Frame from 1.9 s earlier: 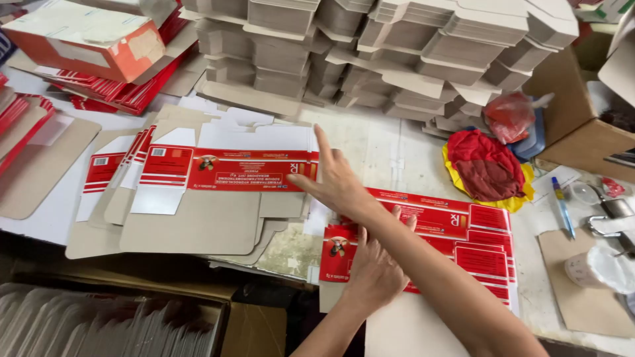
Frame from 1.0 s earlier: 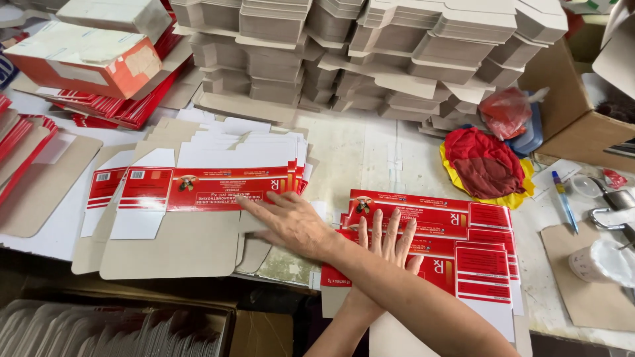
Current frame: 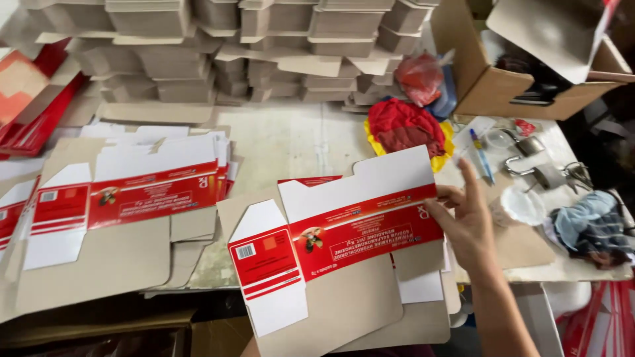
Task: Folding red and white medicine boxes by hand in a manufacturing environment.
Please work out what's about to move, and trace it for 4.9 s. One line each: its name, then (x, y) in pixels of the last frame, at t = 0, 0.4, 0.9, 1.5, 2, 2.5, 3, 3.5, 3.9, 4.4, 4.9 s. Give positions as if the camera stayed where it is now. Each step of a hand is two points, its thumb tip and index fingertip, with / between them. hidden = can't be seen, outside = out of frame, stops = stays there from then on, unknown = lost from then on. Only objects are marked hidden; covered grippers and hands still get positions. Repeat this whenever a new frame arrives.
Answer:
red and white medicine box blank: (342, 253) (418, 265) (344, 271) (340, 263) (344, 265) (349, 264) (365, 261) (354, 262) (355, 258) (356, 256) (357, 262)
left hand: (301, 232)/(292, 205) (313, 226)/(295, 191) (269, 235)/(285, 220) (274, 242)/(252, 214) (271, 238)/(235, 192) (329, 269)/(280, 220) (329, 269)/(288, 222) (328, 271)/(293, 223) (325, 271)/(290, 225) (329, 268)/(285, 237) (339, 265)/(295, 247)
right hand: (429, 205)/(460, 161) (532, 226)/(575, 152) (401, 224)/(419, 182) (391, 233)/(416, 192) (393, 234)/(414, 195) (392, 233)/(421, 190) (430, 223)/(453, 181) (519, 210)/(507, 191) (450, 212)/(431, 202) (445, 209)/(440, 207) (322, 238)/(294, 222)

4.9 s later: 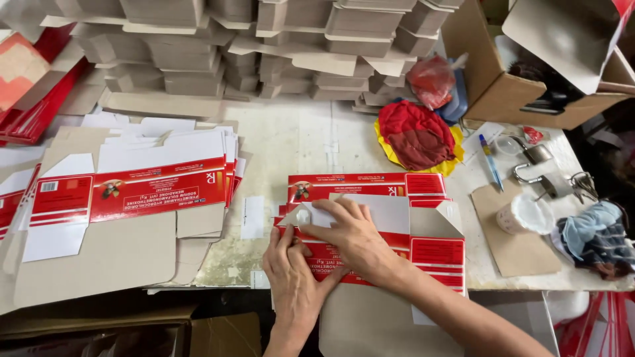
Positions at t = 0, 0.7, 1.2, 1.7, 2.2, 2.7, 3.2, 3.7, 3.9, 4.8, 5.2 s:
red and white medicine box blank: (369, 268) (358, 289) (389, 286) (408, 290) (355, 257) (345, 257) (295, 269) stops
red and white medicine box blank: (126, 208) (126, 208) (126, 208) (126, 208) (126, 208) (126, 208) (126, 208) (135, 205) (153, 211) (437, 251) (414, 264)
left hand: (348, 268)/(304, 247) (363, 214)/(365, 183) (390, 291)/(367, 287) (410, 272)/(393, 263) (311, 238)/(307, 238) (324, 227)/(315, 189) (328, 225)/(312, 193) (354, 231)/(332, 189) (352, 236)/(335, 193) (311, 214)/(300, 182) (310, 220)/(307, 208)
right hand: (333, 240)/(305, 223) (448, 246)/(512, 214) (404, 278)/(390, 198) (404, 254)/(372, 194) (394, 218)/(404, 180) (394, 218)/(390, 178) (290, 242)/(261, 208) (193, 198)/(210, 133) (222, 180)/(245, 124) (564, 254)/(585, 192) (489, 259)/(521, 186)

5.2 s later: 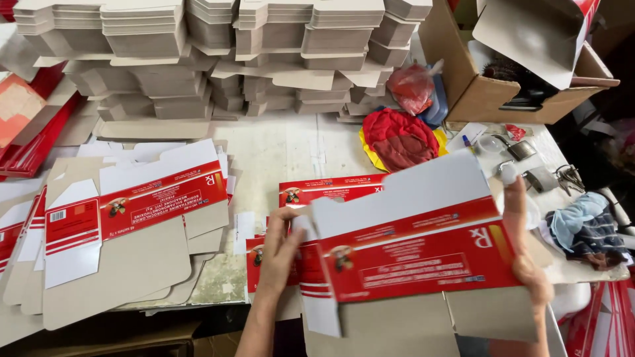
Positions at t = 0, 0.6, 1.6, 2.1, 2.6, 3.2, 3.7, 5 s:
red and white medicine box blank: (409, 265) (347, 275) (357, 265) (364, 263) (359, 269) (368, 268) (358, 270) (359, 275)
left hand: (303, 228)/(301, 217) (248, 232)/(281, 229) (290, 247)/(270, 211) (342, 274)/(284, 231) (338, 278)/(295, 231) (339, 278)/(294, 231) (339, 274)/(292, 232) (356, 271)/(347, 228)
right hand: (472, 253)/(498, 181) (408, 229)/(447, 178) (389, 241)/(423, 192) (415, 229)/(461, 182) (544, 224)/(515, 209) (465, 221)/(445, 218) (536, 219)/(511, 201) (406, 236)/(442, 196)

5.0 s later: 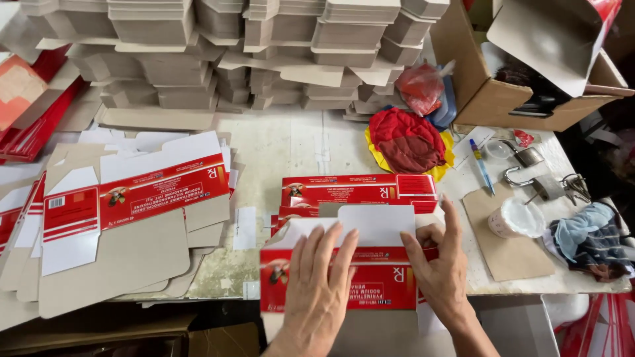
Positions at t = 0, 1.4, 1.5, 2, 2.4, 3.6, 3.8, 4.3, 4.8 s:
red and white medicine box blank: (355, 280) (373, 307) (370, 304) (338, 281) (327, 273) (278, 268) stops
red and white medicine box blank: (134, 208) (134, 208) (134, 208) (134, 208) (134, 208) (329, 213) (376, 247) (413, 268) (412, 269)
left hand: (353, 274)/(345, 231) (384, 280)/(369, 275) (379, 279)/(366, 276) (310, 246)/(305, 229) (326, 241)/(315, 198) (309, 239)/(298, 218) (251, 235)/(270, 224) (309, 231)/(281, 197) (327, 241)/(314, 209)
right hand: (405, 240)/(443, 200) (377, 263)/(357, 205) (393, 256)/(374, 199) (390, 229)/(394, 191) (386, 221)/(377, 185) (414, 185)/(418, 119) (501, 243)/(508, 187) (530, 244)/(561, 168) (534, 227)/(533, 176)

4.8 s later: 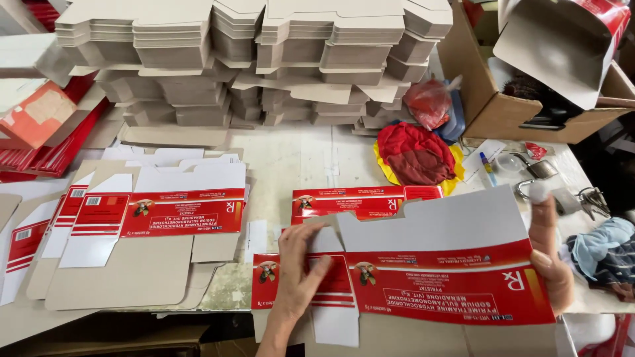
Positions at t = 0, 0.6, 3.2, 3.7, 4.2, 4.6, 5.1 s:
red and white medicine box blank: (422, 290) (355, 287) (353, 280) (354, 280) (352, 290) (357, 299) (365, 293)
left hand: (332, 259)/(321, 227) (259, 263)/(279, 245) unknown
right hand: (547, 250)/(546, 197) (411, 246)/(443, 200) (400, 248)/(421, 212) (407, 255)/(429, 218) (407, 258)/(429, 217) (411, 266)/(433, 225) (411, 265)/(432, 225)

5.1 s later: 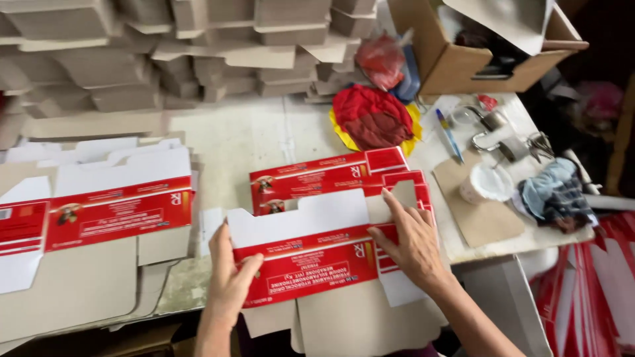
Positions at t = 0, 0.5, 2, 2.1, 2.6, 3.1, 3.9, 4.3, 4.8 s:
red and white medicine box blank: (327, 268) (336, 261) (338, 266) (338, 267) (340, 262) (334, 266) (349, 293) (373, 295) (354, 286)
left hand: (259, 254)/(233, 219) (278, 251)/(256, 220) (320, 273)/(266, 235) (323, 272)/(268, 234) (330, 268)/(281, 257) (328, 274)/(280, 261) (359, 271)/(343, 268) (389, 289)/(372, 292) (344, 262)/(336, 269)
right hand: (373, 233)/(390, 191) (370, 233)/(389, 190) (439, 208)/(420, 197) (435, 210)/(413, 196) (323, 241)/(295, 216) (373, 228)/(368, 197) (396, 300)/(388, 226) (359, 237)/(328, 181) (423, 232)/(397, 177)

